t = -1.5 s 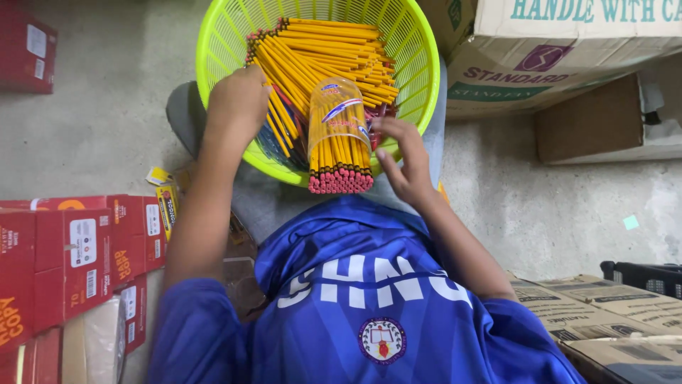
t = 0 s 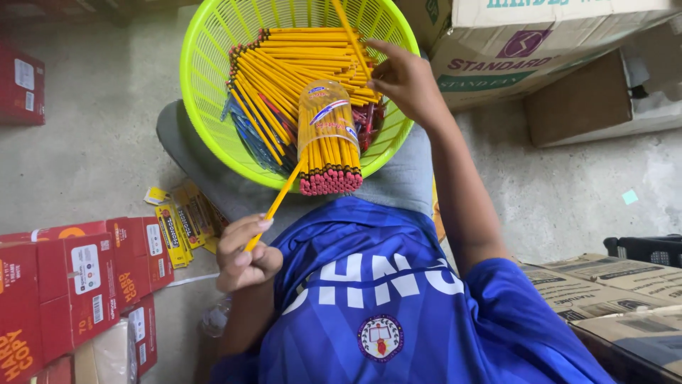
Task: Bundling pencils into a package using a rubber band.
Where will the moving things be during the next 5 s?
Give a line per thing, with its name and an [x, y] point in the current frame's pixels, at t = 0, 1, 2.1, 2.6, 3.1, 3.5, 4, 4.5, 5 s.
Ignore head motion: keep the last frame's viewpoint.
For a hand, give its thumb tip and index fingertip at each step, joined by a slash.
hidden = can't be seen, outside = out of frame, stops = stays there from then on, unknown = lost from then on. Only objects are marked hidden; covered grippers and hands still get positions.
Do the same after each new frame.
yellow pencil: [351, 35] [458, 143] [344, 204] [330, 212] hidden hidden hidden hidden hidden
left hand: [261, 245]/[244, 252] [307, 180]/[310, 162] [308, 180]/[305, 159] [309, 181]/[308, 156] [313, 182]/[311, 158] [311, 182]/[309, 158] [267, 132]/[272, 116] [283, 112]/[277, 77] [262, 90]/[268, 82]
right hand: [377, 89]/[373, 50] [436, 151]/[437, 135] [376, 249]/[344, 204] [335, 224]/[334, 262] [334, 215]/[318, 203] [333, 203]/[314, 183] [335, 202]/[313, 185] [328, 202]/[312, 182] [312, 68]/[310, 52]

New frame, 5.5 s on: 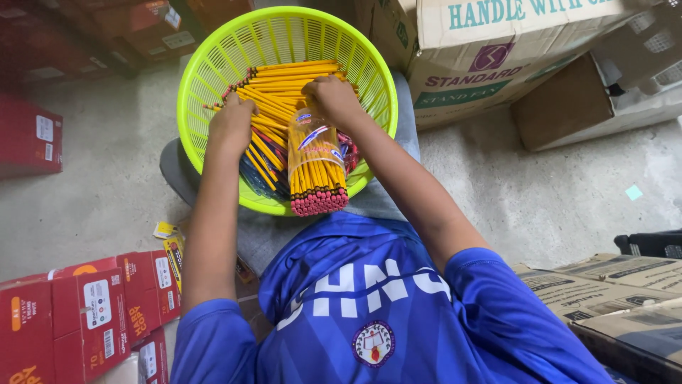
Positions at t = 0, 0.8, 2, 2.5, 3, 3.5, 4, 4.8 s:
clear plastic package of yellow pencils: [317, 162] [317, 162] [313, 157] [316, 145] [314, 148] stops
yellow pencil: [247, 115] [197, 94] hidden hidden hidden hidden hidden hidden
yellow pencil: hidden hidden [296, 31] [391, 106] [418, 117] [347, 176] hidden hidden
left hand: [248, 117]/[252, 113] [193, 92]/[121, 97] [308, 181]/[304, 176] [299, 165]/[300, 152] [299, 164]/[303, 152] [300, 166]/[304, 159] [296, 169]/[300, 158] [265, 175]/[283, 168]
right hand: [308, 102]/[306, 95] [327, 102]/[326, 88] [306, 86]/[311, 77] [349, 96]/[344, 90] [397, 123]/[398, 97] [336, 181]/[383, 175] [315, 199]/[311, 194] [297, 206]/[284, 200]

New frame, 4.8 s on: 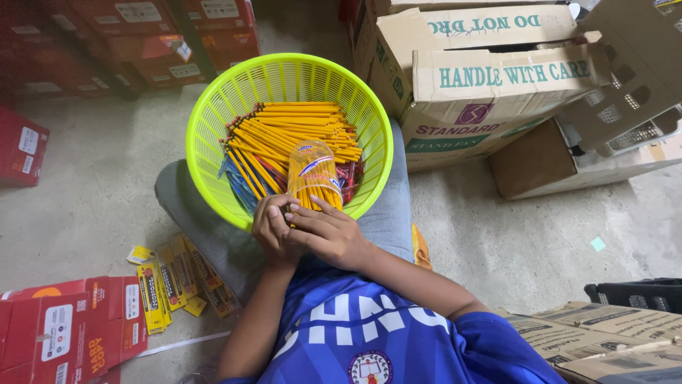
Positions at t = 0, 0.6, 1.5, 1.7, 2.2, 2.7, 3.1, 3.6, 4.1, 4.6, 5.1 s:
yellow pencil: hidden hidden hidden hidden hidden [255, 162] [257, 168] [243, 97] [251, 120] [244, 138] [231, 143]
left hand: [274, 208]/[290, 201] [283, 200]/[298, 203] [304, 200]/[306, 195] [295, 194]/[301, 191] [296, 150]/[294, 134] [272, 170]/[275, 162] [265, 164]/[265, 162] [260, 118]/[247, 104] [270, 126]/[258, 109] [259, 123]/[271, 127] [233, 129]/[251, 125]
right hand: [302, 239]/[291, 233] [301, 230]/[302, 223] [295, 139]/[299, 139] [306, 137]/[307, 135] [318, 142]/[321, 134] [320, 144]/[322, 137] [325, 141]/[327, 136] [329, 109]/[328, 99] [306, 135]/[309, 129] [300, 140]/[303, 137] [307, 125]/[301, 114]

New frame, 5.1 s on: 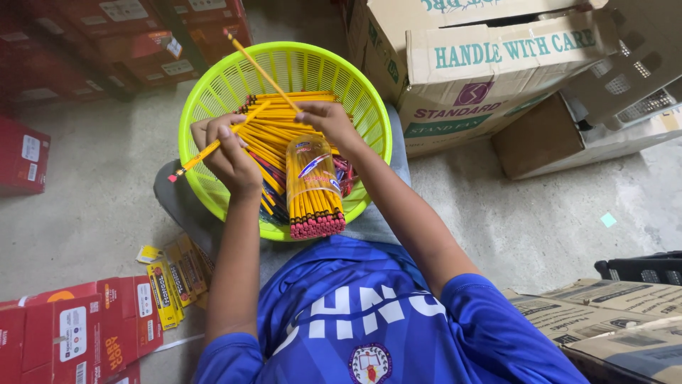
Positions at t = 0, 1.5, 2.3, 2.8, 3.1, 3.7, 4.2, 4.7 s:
yellow pencil: [221, 141] [290, 222] [263, 239] [283, 242] [288, 234] hidden hidden hidden
yellow pencil: [265, 76] [368, 210] [364, 236] [374, 243] [355, 232] [352, 226] [363, 237] hidden
left hand: [222, 126]/[241, 120] [303, 204]/[294, 205] [270, 240]/[270, 219] [297, 232]/[295, 217] [298, 216]/[285, 206] [308, 232]/[283, 203] [303, 214]/[294, 200] [304, 213]/[297, 200]
right hand: [301, 116]/[295, 106] [337, 196]/[336, 189] [337, 219]/[321, 201] [350, 231]/[330, 214] [319, 213]/[323, 197] [312, 215]/[325, 189] [330, 249]/[329, 198] [326, 235]/[324, 200]

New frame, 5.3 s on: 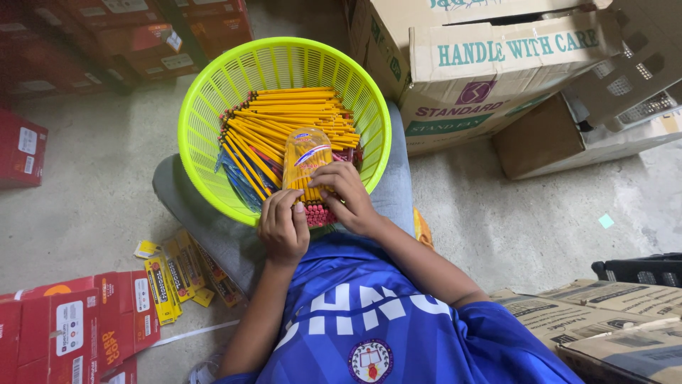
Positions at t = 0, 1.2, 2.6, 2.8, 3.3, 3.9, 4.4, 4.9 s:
yellow pencil: hidden hidden hidden hidden [246, 144] [238, 157] [283, 211] [301, 209]
left hand: [298, 201]/[298, 191] [243, 209]/[239, 183] [269, 132]/[273, 128] [269, 132]/[272, 129] [270, 136]/[268, 133] [229, 143]/[229, 119] [306, 187]/[307, 185] [317, 184]/[310, 185]
right hand: [324, 194]/[314, 184] [293, 226]/[283, 193] [327, 128]/[325, 117] [324, 124]/[325, 117] [323, 123]/[323, 117] [325, 100]/[327, 92] [324, 91]/[321, 87] [322, 92]/[319, 90]

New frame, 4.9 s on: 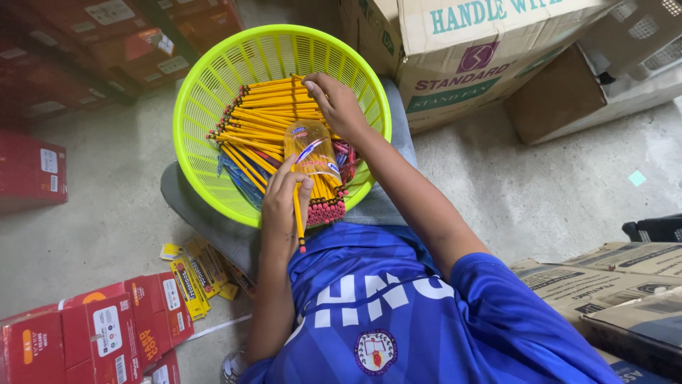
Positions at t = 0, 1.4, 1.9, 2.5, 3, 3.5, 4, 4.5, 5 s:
yellow pencil: hidden [313, 89] [331, 129] [322, 218] [331, 205] hidden hidden hidden hidden
yellow pencil: hidden hidden hidden hidden hidden hidden hidden [242, 154] [222, 138]
left hand: [310, 181]/[304, 182] [327, 204]/[314, 188] [325, 191]/[311, 168] [321, 196]/[307, 175] [322, 195]/[305, 174] [317, 193]/[302, 169] [278, 141]/[276, 134] [265, 156]/[260, 139] [237, 139]/[243, 135]
right hand: [307, 84]/[305, 81] [322, 100]/[328, 94] [326, 123]/[323, 113] [311, 201]/[308, 192] [306, 217]/[307, 183] [304, 196]/[301, 176] [306, 200]/[299, 181] [304, 198]/[299, 184] [304, 201]/[298, 186]

